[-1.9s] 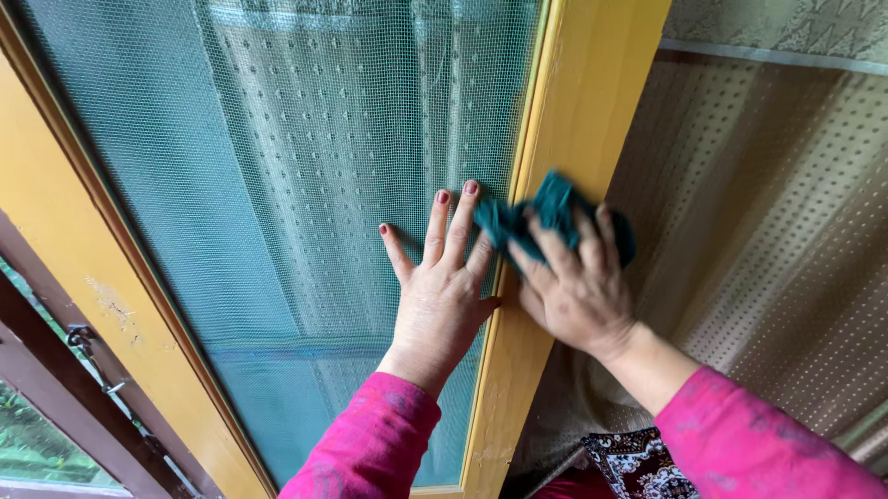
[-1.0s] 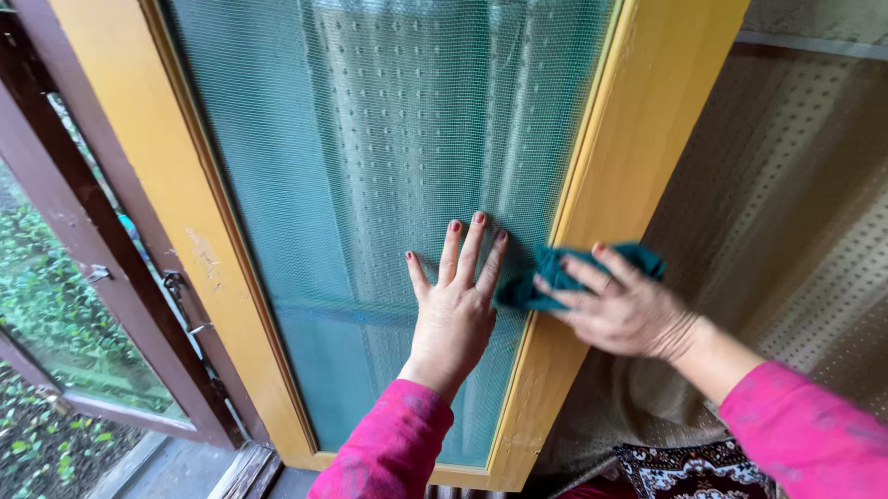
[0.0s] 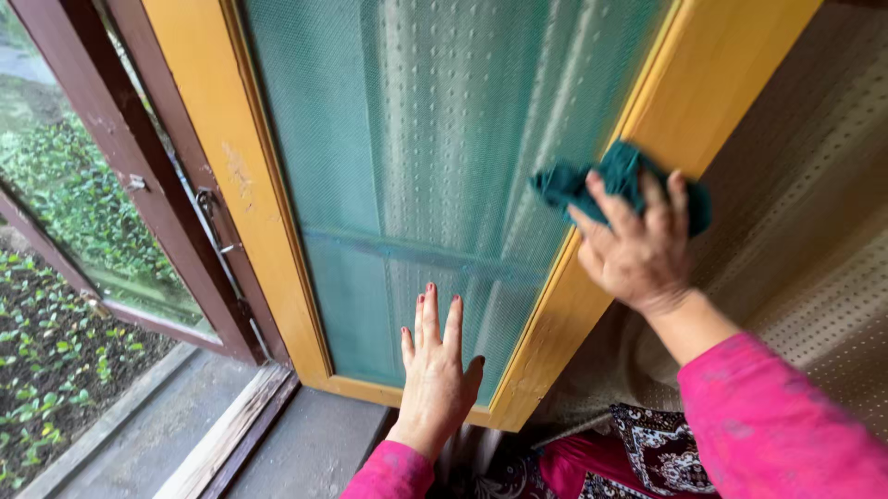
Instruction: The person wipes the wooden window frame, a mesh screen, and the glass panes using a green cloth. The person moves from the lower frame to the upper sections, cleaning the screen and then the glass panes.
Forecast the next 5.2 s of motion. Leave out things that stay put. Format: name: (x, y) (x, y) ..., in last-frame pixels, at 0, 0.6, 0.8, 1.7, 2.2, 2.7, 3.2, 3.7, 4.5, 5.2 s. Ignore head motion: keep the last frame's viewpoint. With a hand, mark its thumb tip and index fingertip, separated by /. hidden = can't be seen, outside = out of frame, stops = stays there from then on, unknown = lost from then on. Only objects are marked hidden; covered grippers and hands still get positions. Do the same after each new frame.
green cloth: (617, 187) (597, 227) (553, 332) (509, 427) (427, 428) (403, 421) (388, 420) (308, 394) (299, 256) (264, 150)
left hand: (478, 362)/(454, 298) (501, 434)/(472, 373) (506, 454)/(472, 402) outside/(463, 467) outside/(430, 484) outside/(351, 473) (330, 491)/(297, 462) (298, 495)/(266, 468) (295, 391)/(250, 352) (290, 275)/(229, 216)
right hand: (588, 233)/(576, 210) (576, 274)/(563, 255) (541, 365)/(532, 342) (520, 457)/(503, 440) (438, 455)/(423, 439) (412, 445)/(393, 431) (394, 443)/(383, 433) (310, 420)/(306, 410) (299, 297)/(293, 280) (279, 204)/(265, 185)

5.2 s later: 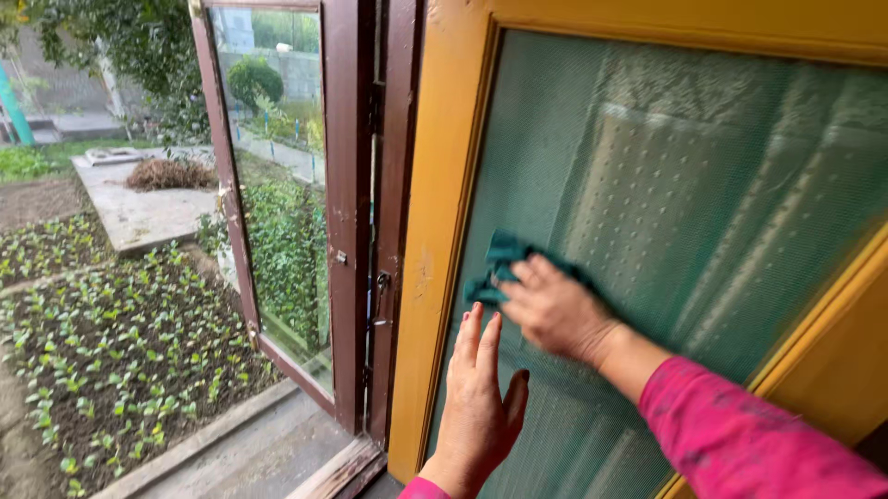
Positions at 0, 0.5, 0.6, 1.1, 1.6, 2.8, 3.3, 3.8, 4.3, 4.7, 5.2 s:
green cloth: (516, 269) (630, 284) (641, 285) (730, 276) (833, 173) (618, 107) (555, 119) (508, 165) (513, 209) (624, 148) (649, 217)
left hand: (522, 378)/(494, 319) (585, 335)/(571, 267) (594, 328)/(579, 259) (616, 329)/(602, 261) (561, 303)/(543, 241) (458, 265)/(478, 219) (454, 268)/(473, 230) (456, 270)/(473, 232) (460, 274)/(476, 240) (457, 270)/(475, 237) (456, 265)/(478, 231)
right hand: (517, 314)/(507, 295) (600, 337)/(587, 303) (626, 341)/(619, 315) (687, 330)/(674, 298) (748, 236)/(757, 195) (581, 167)/(581, 132) (536, 177)/(527, 151) (498, 221)/(482, 194) (488, 262)/(478, 228) (610, 195)/(608, 154) (635, 286)/(633, 277)

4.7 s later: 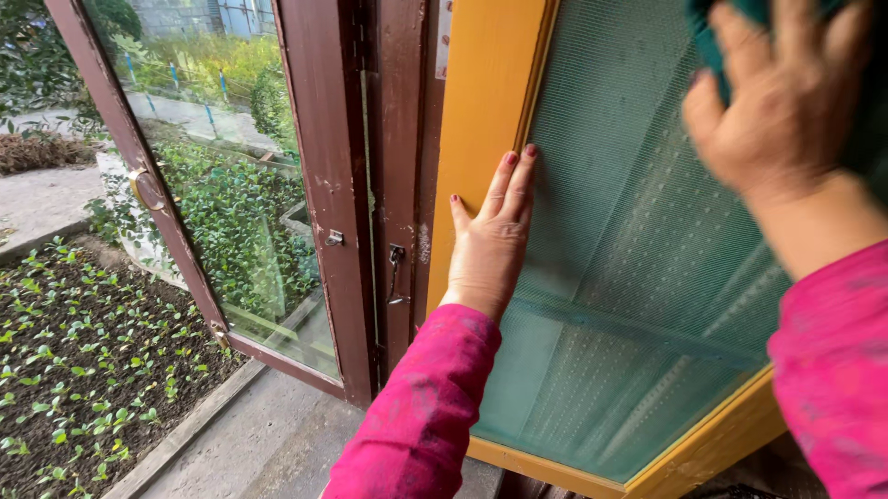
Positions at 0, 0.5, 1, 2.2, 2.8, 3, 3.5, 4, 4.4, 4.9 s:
green cloth: (756, 25) (759, 117) (723, 244) (803, 235) (822, 209) (705, 333) (757, 245) (712, 230) (615, 332) (724, 174)
left hand: (507, 214)/(524, 171) (506, 208)/(530, 162) (611, 236)/(585, 151) (672, 296)/(664, 220) (664, 332)/(636, 262) (662, 346)/(626, 277) (665, 376)/(623, 306) (637, 390)/(594, 323) (610, 395)/(564, 334) (586, 398)/(540, 335)
right hand: (726, 93)/(729, 36) (739, 202)/(735, 193) (719, 298)/(699, 274) (755, 292)/(749, 265) (769, 271)/(760, 242) (702, 384)/(687, 362) (721, 297)/(709, 276) (699, 283)/(692, 264) (615, 385)/(599, 365) (673, 243)/(667, 216)

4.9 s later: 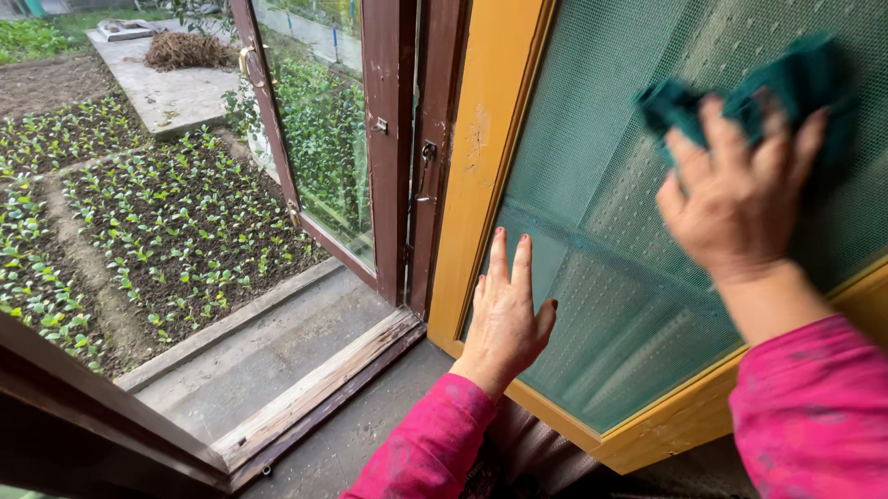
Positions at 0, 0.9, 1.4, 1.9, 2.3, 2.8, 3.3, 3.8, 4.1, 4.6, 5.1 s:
green cloth: (752, 104) (586, 200) (615, 128) (509, 302) (527, 263) (531, 377) (620, 395) outside outside outside outside
left hand: (550, 305)/(520, 235) (507, 290)/(490, 229) (487, 286)/(471, 231) (462, 327)/(449, 283) (458, 333)/(442, 294) (493, 380)/(478, 340) (569, 417)/(553, 368) (744, 431)/(738, 358) outside outside outside
right hand: (679, 174)/(681, 145) (552, 242)/(549, 220) (566, 182)/(569, 157) (493, 328)/(492, 314) (499, 292)/(497, 276) (527, 403)/(517, 385) (618, 430)/(610, 415) outside outside outside unknown

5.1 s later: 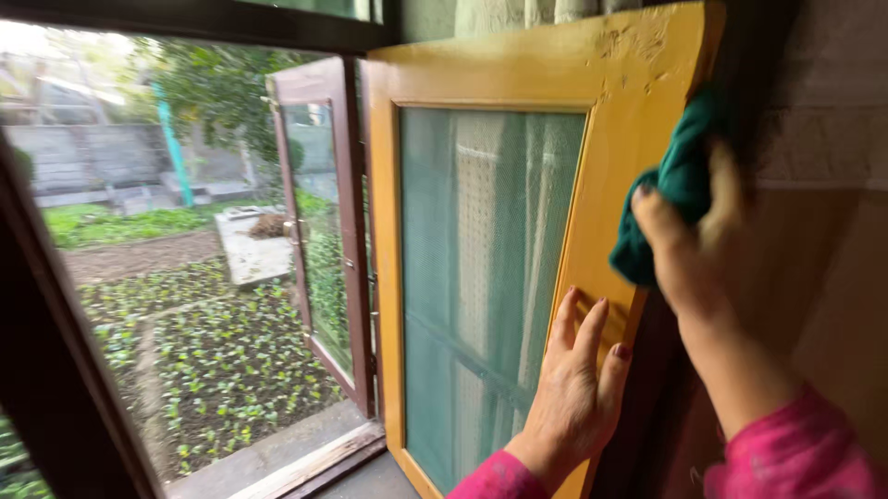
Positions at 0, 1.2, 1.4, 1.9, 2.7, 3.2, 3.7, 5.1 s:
green cloth: (673, 187) (565, 444) (587, 358) (561, 478) (583, 481) outside (603, 483) outside
left hand: (623, 353)/(598, 302) (508, 387)/(527, 361) (507, 399)/(527, 374) (520, 423)/(534, 397) (544, 466)/(557, 443) outside/(552, 490) outside outside
right hand: (647, 196)/(701, 136) (545, 436)/(588, 409) (566, 351)/(599, 324) (548, 461)/(583, 430) (566, 465)/(605, 439) outside/(610, 482) (584, 470)/(631, 443) outside/(639, 495)

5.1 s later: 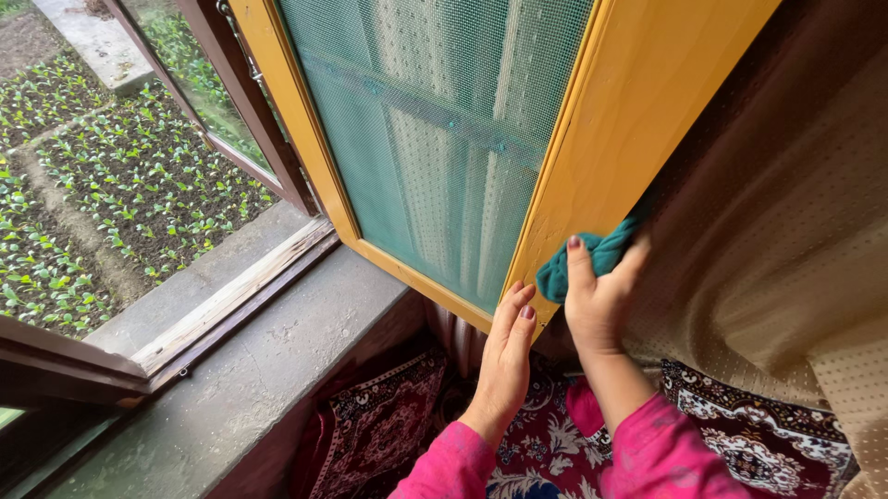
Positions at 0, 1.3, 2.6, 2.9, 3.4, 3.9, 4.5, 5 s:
green cloth: (586, 259) (588, 288) (614, 242) outside (638, 130) outside outside (640, 10)
left hand: (526, 314)/(533, 289) (541, 311)/(531, 286) (585, 261)/(575, 225) (595, 204)/(592, 163) (581, 161)/(569, 116) (595, 130)/(581, 88) (559, 129)/(546, 92) (551, 151)/(540, 121)
right hand: (574, 243)/(627, 219) (578, 278)/(615, 264) (591, 232)/(641, 209) (679, 29)/outside (594, 192)/(567, 154) outside outside (596, 76)/(567, 16)

